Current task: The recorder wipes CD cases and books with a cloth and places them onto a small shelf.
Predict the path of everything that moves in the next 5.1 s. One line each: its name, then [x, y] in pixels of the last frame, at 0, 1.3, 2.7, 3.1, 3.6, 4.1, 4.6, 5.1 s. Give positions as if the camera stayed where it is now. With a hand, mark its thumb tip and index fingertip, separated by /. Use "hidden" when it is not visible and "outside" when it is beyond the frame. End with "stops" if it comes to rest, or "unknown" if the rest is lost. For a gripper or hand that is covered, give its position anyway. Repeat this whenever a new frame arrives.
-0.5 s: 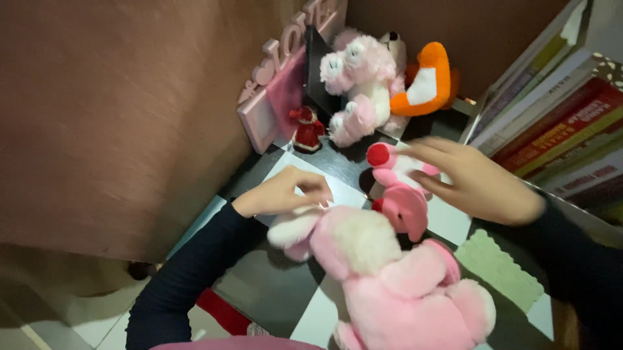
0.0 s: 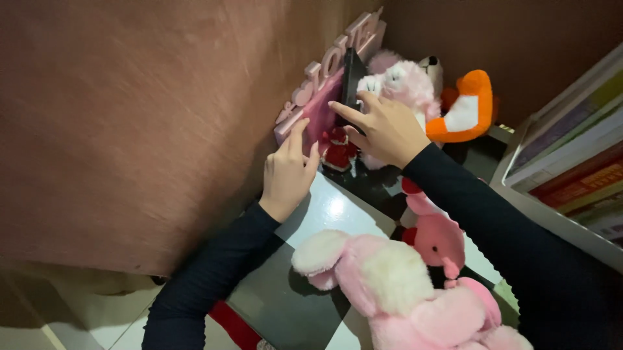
black CD case: [352, 83] [399, 96] outside [572, 279] [553, 272] [544, 273] [543, 271] [539, 269]
translucent pink CD case: [319, 109] [343, 103] [571, 221] [527, 232] [525, 242] outside stops
large pink plush rabbit: [409, 301] [409, 301] [409, 301] [409, 301] [409, 301] [409, 301] [373, 289] [335, 236]
left hand: [316, 147]/[307, 122] [331, 136]/[336, 110] [542, 193]/[559, 170] [500, 200]/[498, 178] [473, 219]/[473, 188] [461, 297]/[489, 269] [376, 298]/[438, 243] [340, 236]/[377, 176]
right hand: [347, 132]/[333, 103] [420, 94]/[431, 81] outside [601, 325]/[613, 301] [559, 317]/[555, 279] [519, 324]/[531, 275] [520, 324]/[530, 271] [525, 324]/[524, 268]

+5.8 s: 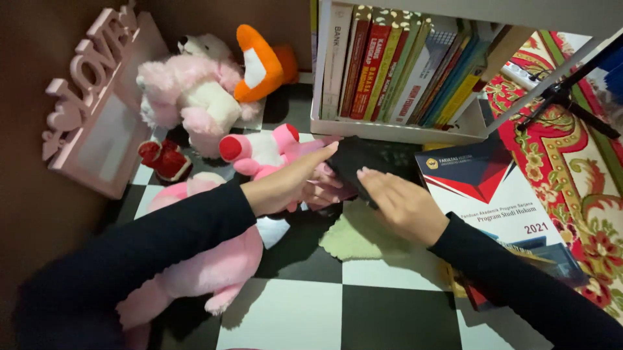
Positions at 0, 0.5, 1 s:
black CD case: [358, 169] [349, 158] [371, 186]
left hand: [332, 151]/[341, 175] [317, 167]/[324, 143] [331, 195]/[339, 165]
right hand: [378, 203]/[364, 174] [382, 207]/[371, 170] [398, 185]/[394, 150]

